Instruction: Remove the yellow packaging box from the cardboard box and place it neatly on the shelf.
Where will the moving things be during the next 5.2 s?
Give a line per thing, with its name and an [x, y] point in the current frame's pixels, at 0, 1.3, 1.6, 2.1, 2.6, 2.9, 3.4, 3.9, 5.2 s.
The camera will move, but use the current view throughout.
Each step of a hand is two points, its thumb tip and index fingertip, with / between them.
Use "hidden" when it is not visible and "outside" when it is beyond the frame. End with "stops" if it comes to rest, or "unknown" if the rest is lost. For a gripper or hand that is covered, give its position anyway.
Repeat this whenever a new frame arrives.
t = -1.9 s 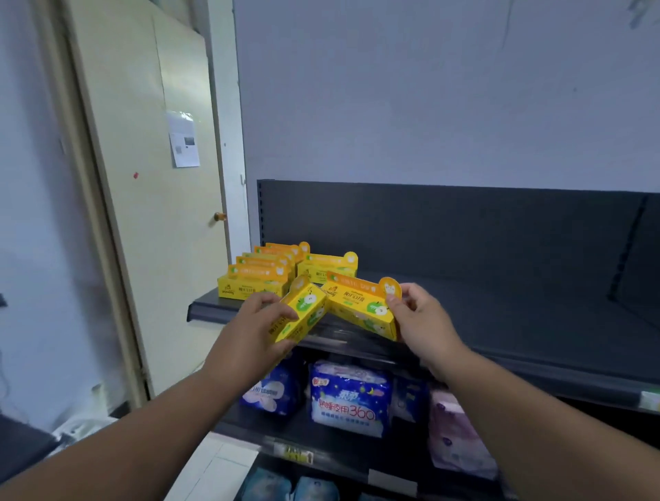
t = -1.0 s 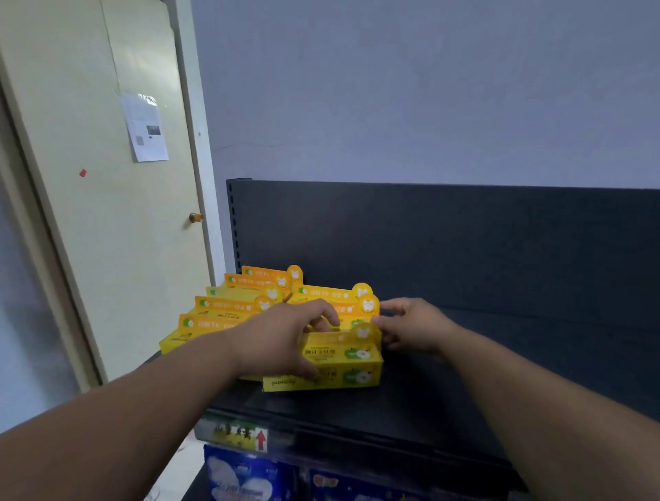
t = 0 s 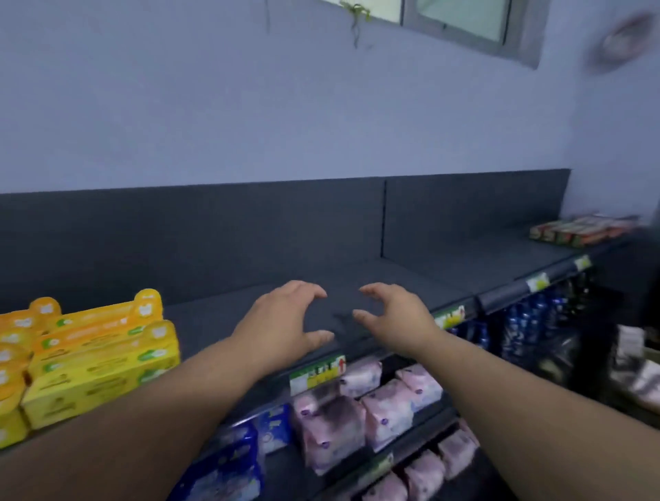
yellow toothpaste box with red strawberry: hidden outside outside outside outside outside outside outside [253, 361]
yellow toothpaste box with green apple: hidden outside outside outside outside outside outside outside [367, 331]
left hand: [335, 333]/[328, 290] outside outside outside outside outside outside outside [222, 390]/[227, 392]
right hand: [353, 311]/[361, 289] outside outside outside outside outside outside outside [362, 277]/[352, 285]

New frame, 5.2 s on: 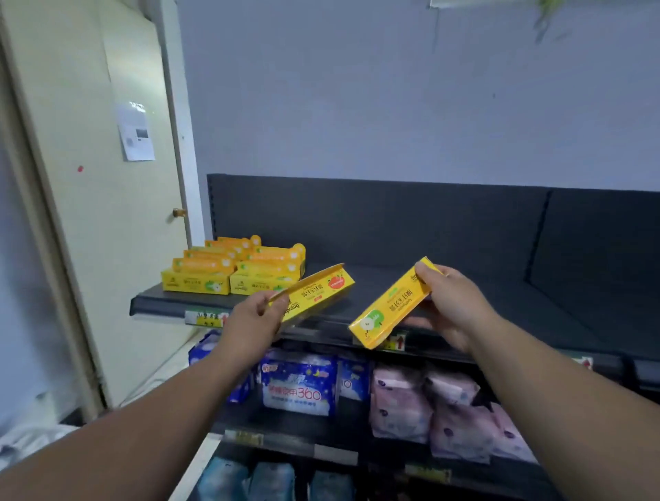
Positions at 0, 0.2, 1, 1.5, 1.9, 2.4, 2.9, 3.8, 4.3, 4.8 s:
yellow toothpaste box with red strawberry: [312, 291] [307, 285] [350, 276] [350, 276] [352, 266] stops
yellow toothpaste box with green apple: [395, 304] [378, 284] [395, 276] [391, 279] [389, 273] [333, 274] [257, 292] [252, 288] stops
left hand: [284, 293]/[290, 299] [281, 275]/[284, 285] [330, 255]/[333, 261] [353, 275]/[352, 251] [340, 261]/[350, 245] [323, 271]/[328, 243] [247, 295]/[250, 268] [297, 294]/[303, 258] [418, 354]/[422, 292] outside
right hand: [414, 265]/[410, 271] [391, 247]/[390, 249] [376, 246]/[374, 241] [381, 285]/[383, 264] [389, 279]/[387, 257] [337, 279]/[329, 256] [292, 290]/[292, 269] [294, 288]/[319, 265] [412, 342]/[455, 303] unknown

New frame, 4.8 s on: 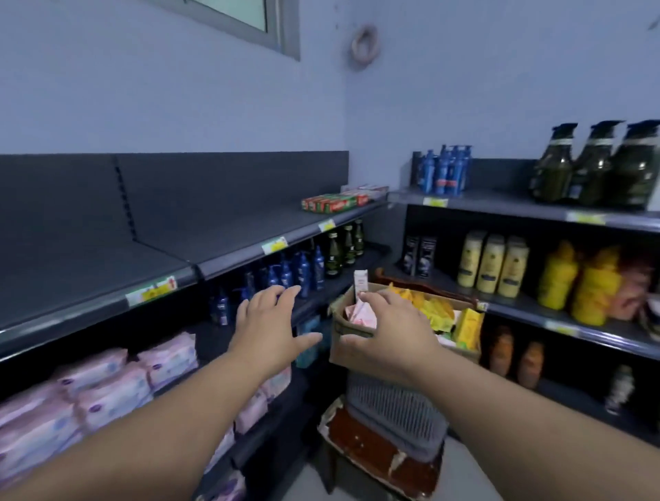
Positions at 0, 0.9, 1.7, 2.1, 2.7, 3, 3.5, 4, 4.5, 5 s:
yellow toothpaste box with red strawberry: hidden [400, 287] [403, 292] [404, 293] [370, 254] [300, 245] [33, 261] outside outside outside
yellow toothpaste box with red strawberry: hidden [420, 292] [423, 297] [425, 298] [395, 259] [329, 252] [105, 269] outside outside outside
left hand: [324, 327]/[298, 277] [408, 309]/[397, 284] [412, 301]/[398, 290] [407, 299]/[395, 286] [374, 263]/[362, 247] [310, 260]/[293, 240] [37, 286]/outside outside outside outside
right hand: [338, 334]/[357, 291] [427, 316]/[446, 300] [423, 306]/[434, 299] [427, 301]/[427, 305] [409, 255]/[411, 262] [348, 242]/[349, 247] [128, 247]/[122, 259] outside outside outside

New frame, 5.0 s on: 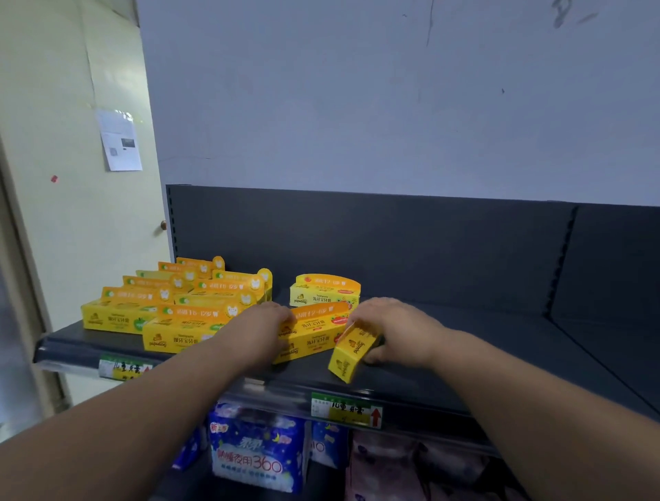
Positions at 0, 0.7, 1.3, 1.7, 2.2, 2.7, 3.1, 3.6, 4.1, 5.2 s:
yellow toothpaste box with red strawberry: [309, 333] [323, 296] stops
yellow toothpaste box with red strawberry: [354, 349] [337, 323] [319, 312] stops
left hand: [290, 336]/[298, 309] [296, 298]/[316, 289] [377, 327]/[389, 295] outside/[636, 477] unknown
right hand: [361, 357]/[341, 318] [349, 326]/[355, 290] [407, 337]/[436, 309] outside unknown

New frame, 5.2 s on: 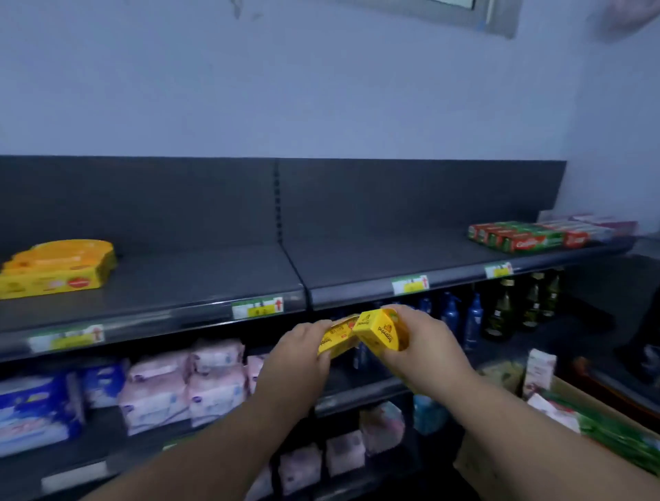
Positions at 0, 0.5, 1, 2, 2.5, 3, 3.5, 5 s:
yellow toothpaste box with red strawberry: [338, 335] [13, 316] [13, 297] [80, 288] stops
yellow toothpaste box with green apple: [382, 330] [71, 300] [8, 266] outside outside outside outside outside
left hand: [326, 349]/[333, 317] outside outside outside outside outside outside outside
right hand: [372, 345]/[371, 318] [71, 315]/[78, 265] [13, 271]/outside outside outside outside outside outside

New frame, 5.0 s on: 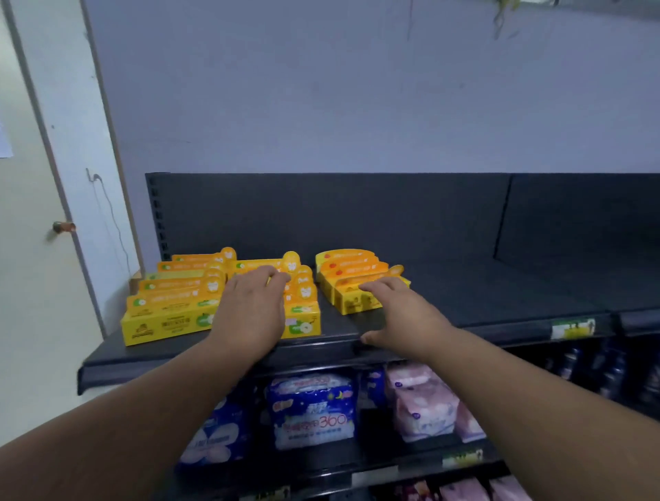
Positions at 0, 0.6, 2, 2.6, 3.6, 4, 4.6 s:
left hand: [275, 306]/[283, 284] outside outside outside outside outside outside
right hand: [360, 336]/[358, 280] outside outside outside outside outside outside

